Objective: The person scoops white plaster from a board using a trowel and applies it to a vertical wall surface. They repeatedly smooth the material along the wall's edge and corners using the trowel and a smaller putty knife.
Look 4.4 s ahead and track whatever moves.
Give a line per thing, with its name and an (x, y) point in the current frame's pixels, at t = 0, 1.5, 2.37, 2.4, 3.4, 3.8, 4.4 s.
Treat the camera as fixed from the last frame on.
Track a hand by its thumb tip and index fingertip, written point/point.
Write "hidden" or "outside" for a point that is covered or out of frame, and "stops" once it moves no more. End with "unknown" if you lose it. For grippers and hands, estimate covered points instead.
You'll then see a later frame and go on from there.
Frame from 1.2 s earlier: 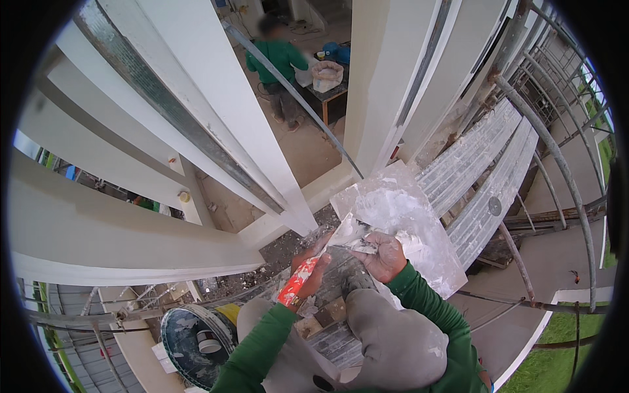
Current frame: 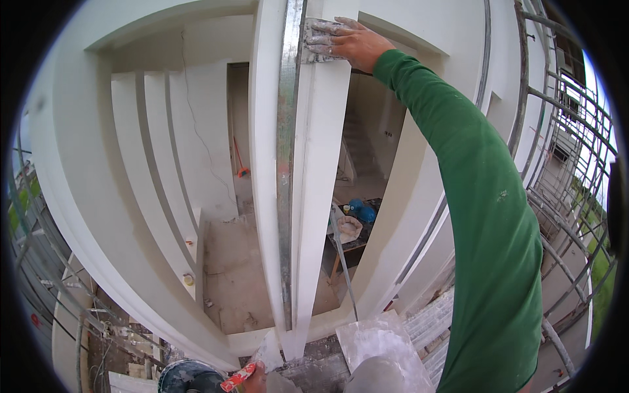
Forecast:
red-handled wide trowel: (259, 361) (327, 363) (354, 353) (354, 353) (340, 357) (312, 359) (275, 363)
small flat metal putty knife: (318, 40) (390, 366) (372, 358) (372, 358) (372, 351) (382, 321) (326, 72)
left hand: (260, 364)/(262, 367) (319, 356)/(329, 356) (347, 344)/(364, 348) (347, 343)/(364, 346) (349, 360)/(350, 349) (317, 362)/(316, 353) (269, 365)/(274, 369)
right hand: (348, 49)/(321, 47) (392, 375)/(388, 368) (382, 370)/(378, 356) (381, 371)/(376, 359) (379, 353)/(369, 343) (393, 325)/(387, 309) (346, 83)/(323, 79)

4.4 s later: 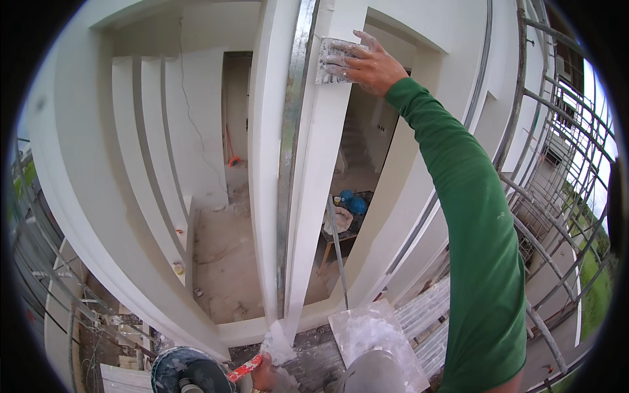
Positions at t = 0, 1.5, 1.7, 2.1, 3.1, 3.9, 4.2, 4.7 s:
red-handled wide trowel: (269, 352) (299, 337) (309, 342) (300, 353) (339, 357) (339, 340) (339, 338) (329, 336)
small flat metal putty knife: (334, 61) (348, 123) (384, 268) (386, 361) (391, 370) (357, 340) (353, 349) (370, 344)
left hand: (264, 353)/(268, 357) (292, 337)/(296, 333) (298, 339)/(304, 337) (287, 346)/(300, 346) (332, 347)/(343, 352) (326, 333)/(343, 333) (329, 331)/(348, 332) (317, 335)/(328, 332)
right hand: (352, 73)/(331, 68) (361, 138)/(343, 123) (392, 280)/(383, 268) (390, 369)/(386, 363) (397, 374)/(394, 365) (365, 353)/(363, 343) (358, 366)/(357, 353) (371, 357)/(369, 343)

